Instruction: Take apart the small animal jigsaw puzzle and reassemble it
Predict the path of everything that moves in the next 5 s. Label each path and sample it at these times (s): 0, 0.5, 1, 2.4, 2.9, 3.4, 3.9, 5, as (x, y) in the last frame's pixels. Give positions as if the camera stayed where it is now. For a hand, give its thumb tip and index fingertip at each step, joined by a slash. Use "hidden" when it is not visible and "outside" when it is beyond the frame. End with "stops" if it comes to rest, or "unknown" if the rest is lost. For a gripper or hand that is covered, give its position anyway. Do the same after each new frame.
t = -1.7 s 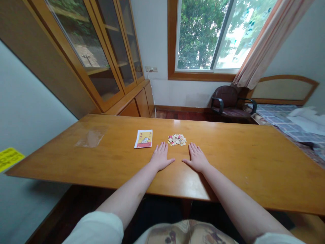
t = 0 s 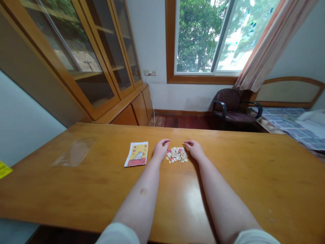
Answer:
left hand: (167, 142)/(170, 140) (180, 152)/(182, 148) (178, 150)/(181, 148) (169, 148)/(172, 147) stops
right hand: (187, 144)/(184, 143) (183, 148)/(182, 148) (183, 148)/(181, 147) (179, 149)/(177, 149) (178, 149)/(176, 146) (181, 147)/(177, 146) (180, 154)/(179, 151) (185, 146)/(183, 145)

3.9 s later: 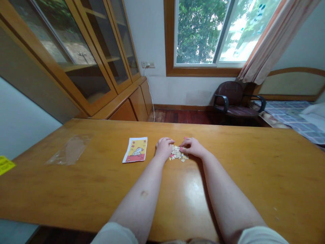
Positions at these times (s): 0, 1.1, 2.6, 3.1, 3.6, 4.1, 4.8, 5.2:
right hand: (181, 151)/(180, 147) (186, 142)/(184, 141) (183, 141)/(183, 143) (185, 142)/(185, 143) (182, 143)/(179, 142) (181, 147)/(182, 147) (180, 143)/(178, 141) (181, 142)/(178, 142)

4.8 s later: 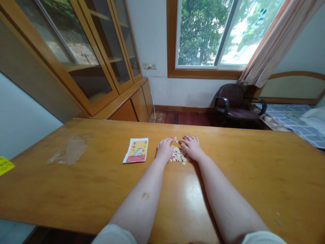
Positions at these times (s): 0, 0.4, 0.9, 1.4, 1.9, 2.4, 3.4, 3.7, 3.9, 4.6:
left hand: (170, 145)/(173, 139) (171, 146)/(175, 144) (173, 145)/(175, 144) (166, 145)/(170, 143) (177, 148)/(176, 146) (169, 144)/(171, 142) (172, 147)/(177, 145) (175, 149)/(177, 147) (175, 145)/(176, 146) (174, 147)/(174, 146)
right hand: (181, 144)/(179, 142) (182, 144)/(179, 143) (184, 141)/(182, 143) (180, 147)/(177, 146) (181, 148)/(178, 148) (180, 146)/(177, 147) (184, 145)/(179, 146) (189, 142)/(186, 141) (186, 143)/(182, 142) (185, 143)/(181, 144)

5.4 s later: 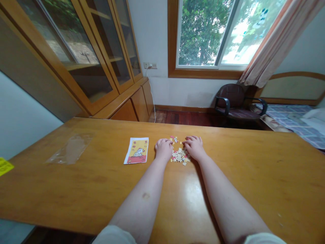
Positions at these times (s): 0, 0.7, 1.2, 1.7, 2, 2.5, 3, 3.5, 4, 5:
left hand: (170, 145)/(173, 144) (171, 145)/(175, 144) (176, 146)/(179, 146) (172, 145)/(173, 145) (172, 146)/(175, 144) (171, 146)/(174, 142) (171, 146)/(175, 143) (176, 148)/(178, 147) (172, 144)/(173, 146) (171, 146)/(175, 144)
right hand: (186, 144)/(182, 144) (180, 150)/(179, 149) (180, 148)/(181, 149) (180, 150)/(180, 149) (185, 143)/(185, 143) (185, 145)/(183, 144) (182, 147)/(183, 148) (185, 145)/(182, 145) (188, 141)/(187, 145) (186, 141)/(186, 149)

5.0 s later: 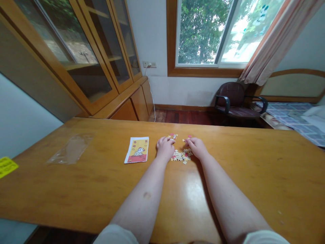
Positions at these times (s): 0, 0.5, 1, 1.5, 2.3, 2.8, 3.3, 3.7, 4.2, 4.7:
left hand: (171, 145)/(175, 143) (173, 147)/(178, 144) (174, 147)/(178, 146) (175, 147)/(181, 146) stops
right hand: (186, 140)/(186, 147) (187, 147)/(182, 148) (186, 147)/(181, 147) (187, 147)/(181, 144) (185, 143)/(182, 146) (184, 144)/(182, 145) (191, 135)/(192, 145) (185, 140)/(183, 144) (184, 141)/(183, 145) (186, 139)/(184, 144)

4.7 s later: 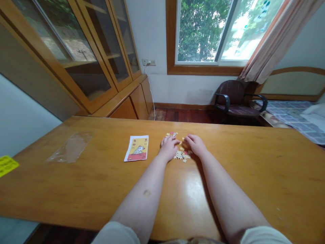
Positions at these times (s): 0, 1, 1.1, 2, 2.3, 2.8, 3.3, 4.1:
left hand: (175, 146)/(180, 143) (172, 145)/(176, 148) (172, 145)/(175, 148) (171, 145)/(177, 145) (173, 145)/(179, 145) (173, 145)/(180, 144) (166, 140)/(171, 138) (168, 141)/(172, 142)
right hand: (186, 138)/(184, 143) (183, 139)/(183, 145) (185, 138)/(184, 143) (183, 139)/(181, 146) (183, 139)/(181, 147) (183, 139)/(181, 145) (185, 137)/(184, 143) (181, 142)/(178, 148)

